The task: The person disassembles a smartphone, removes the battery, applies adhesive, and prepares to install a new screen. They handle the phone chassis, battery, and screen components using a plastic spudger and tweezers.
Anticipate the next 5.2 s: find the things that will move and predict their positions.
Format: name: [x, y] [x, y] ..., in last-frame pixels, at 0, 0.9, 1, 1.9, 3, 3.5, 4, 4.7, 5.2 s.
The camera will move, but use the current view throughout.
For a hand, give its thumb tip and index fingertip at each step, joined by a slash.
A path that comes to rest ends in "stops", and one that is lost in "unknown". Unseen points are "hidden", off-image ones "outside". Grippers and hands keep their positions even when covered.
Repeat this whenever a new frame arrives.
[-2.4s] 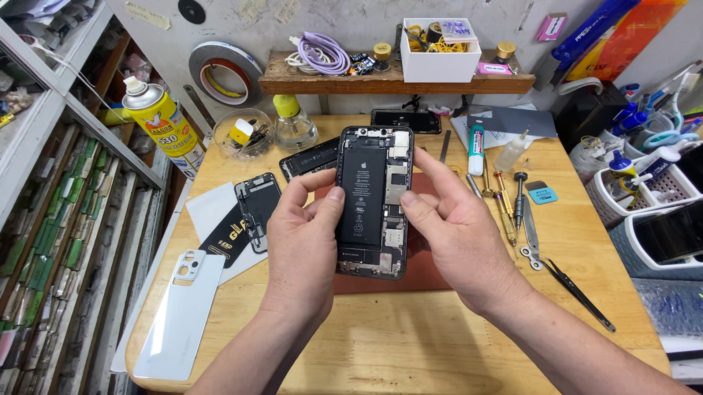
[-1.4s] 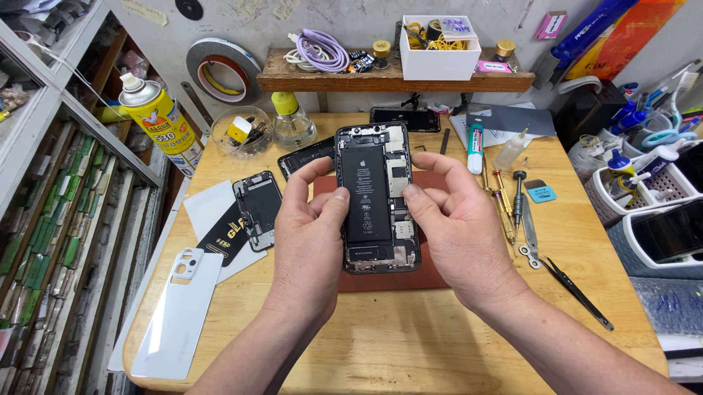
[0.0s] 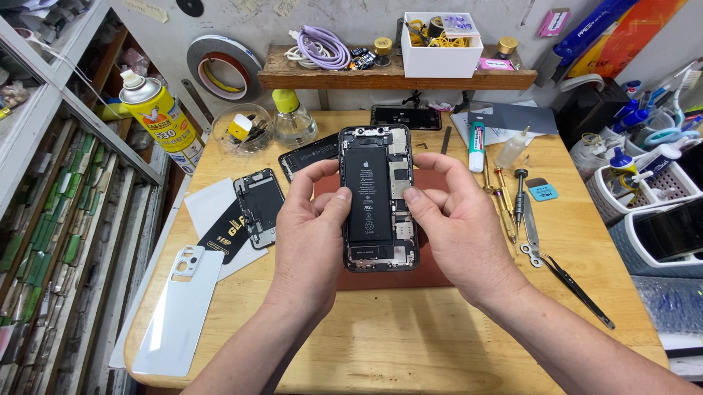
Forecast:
opened smartphone chassis with battery: [378, 197] [376, 203] [377, 206] [376, 205] [373, 220] [374, 219] [377, 219] [385, 205] [386, 201]
small metal shield plate: [400, 178] [396, 184] [397, 186] [397, 186] [389, 201] [391, 201] [394, 200] [404, 186] [407, 183]
left hand: [345, 190]/[340, 165] [346, 194]/[343, 179] [347, 197]/[342, 183] [346, 198]/[344, 186] [347, 213]/[341, 201] [347, 211]/[343, 197] [350, 209]/[348, 194] [356, 198]/[351, 172] [358, 194]/[354, 170]
right hand: [410, 192]/[412, 163] [406, 198]/[409, 164] [407, 199]/[409, 171] [407, 202]/[410, 176] [400, 211]/[399, 190] [400, 210]/[399, 189] [402, 210]/[402, 191] [414, 199]/[413, 176] [415, 197]/[417, 172]

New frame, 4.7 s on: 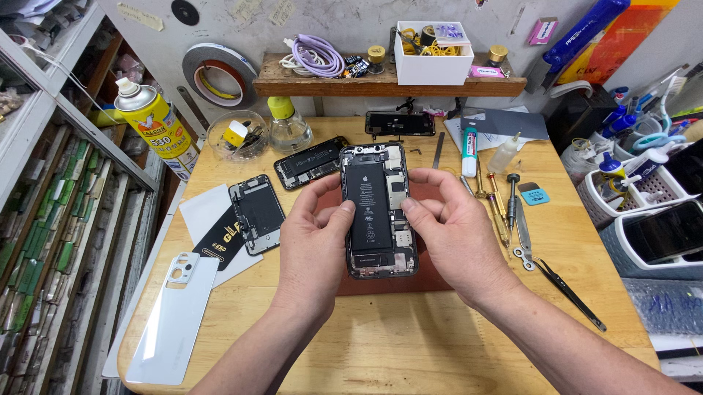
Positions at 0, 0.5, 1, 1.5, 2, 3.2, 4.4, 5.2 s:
opened smartphone chassis with battery: [378, 210] [379, 207] [379, 210] [374, 212] [375, 217] [364, 241] stops
small metal shield plate: [397, 191] [399, 188] [399, 191] [390, 191] [386, 195] [377, 243] stops
left hand: [349, 204]/[344, 178] [351, 200]/[347, 176] [351, 202]/[346, 182] [354, 207]/[352, 185] [359, 207]/[353, 187] [349, 199]/[347, 200] [269, 84]/[275, 91] [346, 167]/[352, 181]
right hand: [406, 203]/[405, 181] [407, 202]/[409, 177] [407, 203]/[407, 180] [387, 211]/[401, 194] [394, 206]/[395, 198] [503, 213]/[508, 212] [360, 196]/[362, 192] [374, 167]/[371, 165]

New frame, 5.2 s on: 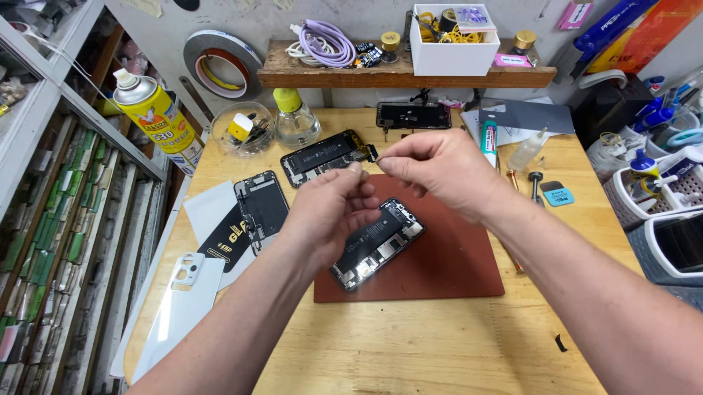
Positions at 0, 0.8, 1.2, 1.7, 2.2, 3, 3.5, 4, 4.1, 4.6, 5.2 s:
left hand: [358, 165]/[364, 180] [324, 204]/[337, 228] [333, 207]/[360, 223] [338, 205]/[374, 214] [349, 209]/[368, 216] [282, 220]/[281, 221] [49, 235]/[66, 254] outside [77, 264]/outside [214, 217]/[180, 155] [361, 221]/[363, 209]
right hand: [388, 166]/[385, 163] [387, 221]/[378, 211] [369, 231]/[355, 215] [390, 211]/[387, 193] [417, 179]/[391, 166] [307, 207]/[292, 184] [203, 208]/[199, 200] [209, 209]/[205, 208] [214, 210]/[208, 207] [379, 178]/[382, 175] [459, 162]/[471, 148]

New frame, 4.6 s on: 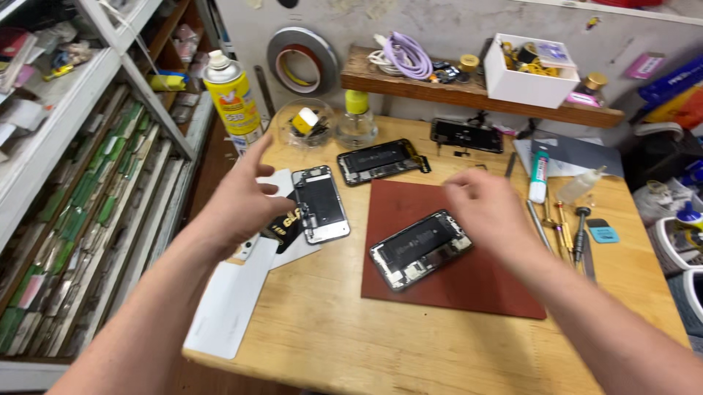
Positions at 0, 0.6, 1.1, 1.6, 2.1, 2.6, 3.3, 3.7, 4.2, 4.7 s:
flat metal pry tool: [511, 165] [514, 173] [516, 179] [551, 224] [521, 257] [517, 253] [488, 240] [485, 236] [481, 236] [477, 232]
left hand: [294, 202]/[270, 138] [428, 229]/[429, 218] [426, 243]/[420, 216] [440, 287]/[413, 227] [435, 288]/[417, 232] [435, 288]/[415, 233] [441, 266]/[436, 253] [438, 265]/[436, 256] [431, 264]/[428, 262] [432, 263]/[432, 256]
right hand: [451, 191]/[452, 188] [519, 187]/[532, 175] [516, 168]/[526, 169] [541, 222]/[544, 221] [526, 252]/[511, 246] [530, 243]/[509, 246] [491, 236]/[479, 244] [486, 230]/[479, 240] [480, 230]/[474, 244] [475, 226]/[471, 238]

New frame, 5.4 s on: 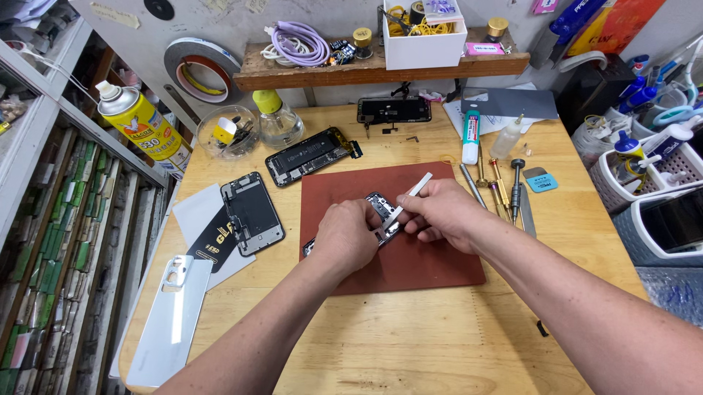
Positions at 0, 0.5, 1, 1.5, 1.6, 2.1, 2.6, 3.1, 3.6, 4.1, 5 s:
opened smartphone chassis with battery: [366, 223] [350, 240] [360, 230] [364, 212] [365, 210] [359, 225] [363, 220] [357, 219] [362, 217] [353, 219] [356, 223]
flat metal pry tool: [406, 201] [436, 215] [440, 262] [440, 262] [440, 262] [440, 262] [440, 262] [440, 262] [440, 262] [440, 262] hidden
small metal shield plate: [379, 234] [295, 224] [287, 226] stops
left hand: [379, 235]/[375, 228] [296, 214]/[299, 204] [366, 267]/[343, 213] [337, 163]/[339, 165] [303, 156]/[347, 177] [290, 183]/[334, 193] [295, 185]/[341, 189] [289, 182]/[334, 180] [308, 175]/[345, 185] [315, 181]/[338, 182] [358, 185]/[355, 182]
right hand: [401, 199]/[402, 211] [432, 210]/[438, 196] [413, 223]/[410, 232] [397, 177]/[377, 184] [398, 171]/[373, 175] [370, 180]/[365, 180] [369, 176]/[370, 168] [381, 181]/[379, 158] [390, 196]/[369, 177] [389, 190]/[387, 155] [386, 198]/[374, 176]

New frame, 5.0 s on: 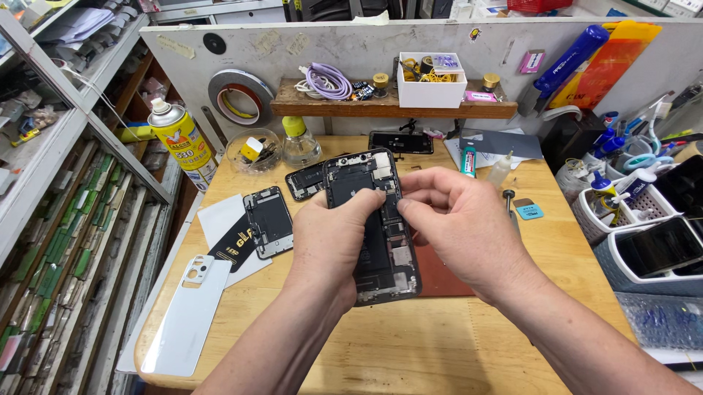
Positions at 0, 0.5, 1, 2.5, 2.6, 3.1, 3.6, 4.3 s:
opened smartphone chassis with battery: [371, 226] [385, 226] [390, 225] [397, 207] [392, 209] [390, 210] [389, 205] [383, 197]
left hand: [380, 189]/[376, 188] [372, 197]/[378, 192] [383, 206]/[390, 195] [394, 241]/[394, 208] [402, 241]/[392, 208] [395, 239]/[388, 208] [383, 238]/[386, 202] [378, 229]/[381, 196]
right hand: [401, 201]/[391, 185] [414, 206]/[400, 190] [423, 211]/[404, 191] [435, 192]/[417, 198] [429, 195]/[413, 201] [427, 197]/[410, 203] [439, 198]/[412, 201] [435, 208]/[411, 199]

